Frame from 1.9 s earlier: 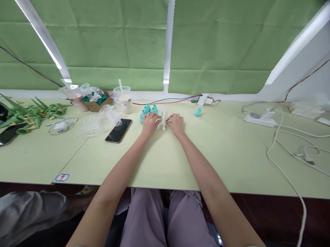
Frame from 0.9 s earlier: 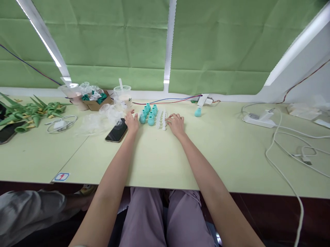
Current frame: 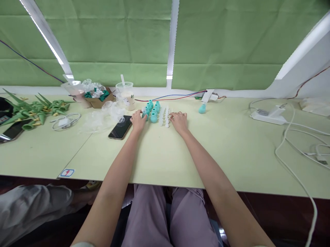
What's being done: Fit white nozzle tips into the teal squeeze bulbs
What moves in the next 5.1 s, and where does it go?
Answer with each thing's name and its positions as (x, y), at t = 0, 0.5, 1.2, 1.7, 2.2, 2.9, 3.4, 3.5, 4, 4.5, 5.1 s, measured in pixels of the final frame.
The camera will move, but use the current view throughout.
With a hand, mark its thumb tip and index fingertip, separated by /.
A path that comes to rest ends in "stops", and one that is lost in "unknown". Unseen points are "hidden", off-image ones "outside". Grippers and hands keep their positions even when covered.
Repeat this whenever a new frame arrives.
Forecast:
teal squeeze bulb: (145, 117) (145, 117) (145, 117) (145, 117) (145, 117) (145, 116) (145, 113) (146, 113) (160, 118) stops
left hand: (146, 115)/(144, 113) (146, 115)/(144, 113) (146, 115)/(145, 113) (146, 115)/(145, 113) (146, 115)/(144, 113) (146, 115)/(145, 113) (147, 113)/(146, 110) (148, 112)/(147, 109) (162, 118)/(163, 114) (162, 120)/(163, 116) (161, 118)/(162, 112)
right hand: (172, 117)/(169, 116) (171, 118)/(169, 119) (172, 118)/(169, 119) (173, 118)/(168, 117) (172, 119)/(168, 116) (171, 119)/(168, 116) (173, 116)/(170, 113) (174, 113)/(170, 110) (169, 114)/(165, 113) (168, 115)/(166, 116) (169, 110)/(168, 112)

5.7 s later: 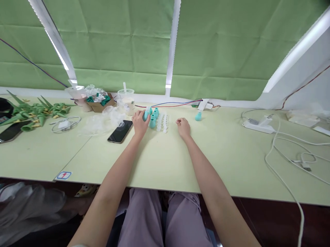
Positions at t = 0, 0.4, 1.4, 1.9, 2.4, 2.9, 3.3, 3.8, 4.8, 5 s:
teal squeeze bulb: (146, 116) (142, 118) (149, 117) (159, 120) (160, 115) (160, 114) (139, 115) (143, 119) stops
white nozzle tip: hidden hidden (166, 116) (164, 119) (163, 114) (166, 114) (172, 113) (159, 127) (159, 132) (159, 132)
left hand: (148, 115)/(147, 111) (143, 117)/(142, 116) (152, 119)/(152, 115) (161, 122)/(161, 116) (160, 116)/(159, 113) (162, 115)/(161, 114) (143, 113)/(140, 111) (144, 118)/(143, 117) (144, 117)/(140, 113) (142, 116)/(139, 112)
right hand: (179, 121)/(177, 122) (173, 123)/(172, 125) (165, 117)/(165, 114) (162, 119)/(163, 117) (164, 115)/(162, 112) (167, 113)/(164, 112) (174, 113)/(172, 110) (158, 127)/(156, 126) (190, 112)/(195, 106) (198, 109)/(204, 101)

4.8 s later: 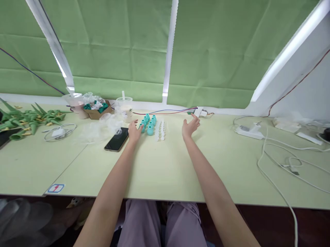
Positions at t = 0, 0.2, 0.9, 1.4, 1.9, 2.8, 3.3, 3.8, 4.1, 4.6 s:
teal squeeze bulb: (193, 123) (193, 123) (161, 130) (161, 133) (141, 129) (142, 133) stops
white nozzle tip: hidden hidden (169, 128) (172, 129) (178, 131) (176, 135) (174, 132) (170, 133) (169, 130) (171, 130)
left hand: (142, 124)/(138, 120) (141, 123)/(137, 119) (168, 131)/(170, 125) (166, 131)/(164, 130) (142, 121)/(139, 121) (143, 126)/(141, 127) (154, 128)/(151, 123) (169, 133)/(167, 132) (168, 131)/(167, 130) (169, 132)/(169, 131)
right hand: (187, 120)/(191, 113) (194, 117)/(200, 109) (168, 129)/(168, 126) (173, 129)/(173, 128) (179, 130)/(177, 130) (175, 133)/(177, 132) (173, 132)/(174, 130) (171, 132)/(172, 131) (172, 131)/(172, 128) (173, 131)/(172, 127)

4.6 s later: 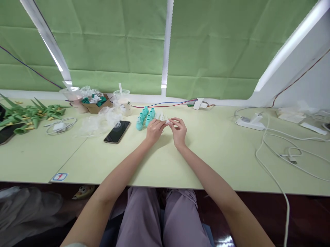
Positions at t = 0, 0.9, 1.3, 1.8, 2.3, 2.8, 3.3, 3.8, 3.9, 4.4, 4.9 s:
white nozzle tip: (168, 122) (168, 123) (167, 123) (168, 123) (168, 123) (168, 124) (168, 123) (165, 122) (162, 120) (162, 124) (162, 126)
left hand: (167, 124)/(167, 123) (167, 124)/(167, 123) (167, 124)/(167, 123) (168, 125)/(167, 123) (167, 125)/(166, 124) (168, 125)/(167, 124) (167, 125)/(166, 124) (163, 123)/(165, 122) (161, 121)/(163, 120) (160, 121)/(159, 121) (160, 123)/(159, 123)
right hand: (170, 123)/(169, 119) (168, 123)/(168, 121) (169, 122)/(168, 122) (169, 123)/(169, 122) (168, 123)/(169, 122) (169, 123)/(170, 123) (170, 123)/(169, 122) (171, 123)/(171, 121) (171, 124)/(170, 122) (166, 124)/(164, 123) (166, 126)/(163, 125)

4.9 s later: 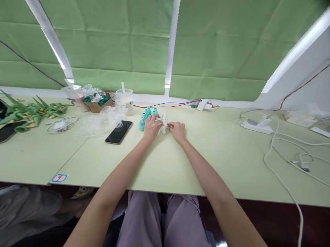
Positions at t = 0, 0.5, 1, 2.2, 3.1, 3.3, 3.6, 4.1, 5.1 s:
teal squeeze bulb: (141, 126) (141, 126) hidden (141, 121) (159, 127) (160, 127) (159, 126) (158, 125) (158, 128)
left hand: (163, 124)/(162, 124) (164, 123)/(162, 124) (147, 115)/(143, 109) (143, 119)/(141, 117) (162, 126)/(161, 123) (163, 127)/(161, 125) (162, 126)/(160, 124) (162, 125)/(161, 121) (163, 127)/(161, 125)
right hand: (169, 127)/(166, 126) (165, 127)/(162, 122) (166, 126)/(166, 124) (165, 137)/(165, 134) (167, 125)/(164, 125) (167, 125)/(165, 125) (165, 123)/(165, 124) (166, 119)/(165, 122) (164, 123)/(164, 125)

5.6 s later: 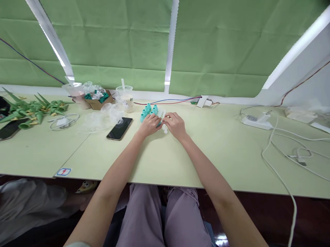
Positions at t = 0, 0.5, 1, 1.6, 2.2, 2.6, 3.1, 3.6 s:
teal squeeze bulb: (159, 124) (158, 123) (157, 124) (159, 122) (161, 118) (160, 114) (141, 111) (145, 122)
white nozzle tip: hidden hidden hidden (164, 121) (167, 116) (165, 114) (154, 123) (153, 128)
left hand: (162, 124)/(160, 122) (162, 122)/(160, 120) (160, 123)/(158, 120) (163, 124)/(161, 121) (164, 120)/(163, 117) (161, 116)/(159, 115) (142, 109)/(141, 108) (147, 121)/(145, 119)
right hand: (163, 121)/(162, 121) (169, 112)/(167, 115) (174, 123)/(172, 122) (166, 117)/(164, 122) (166, 116)/(165, 116) (166, 113)/(165, 113) (154, 123)/(155, 119) (152, 129)/(152, 127)

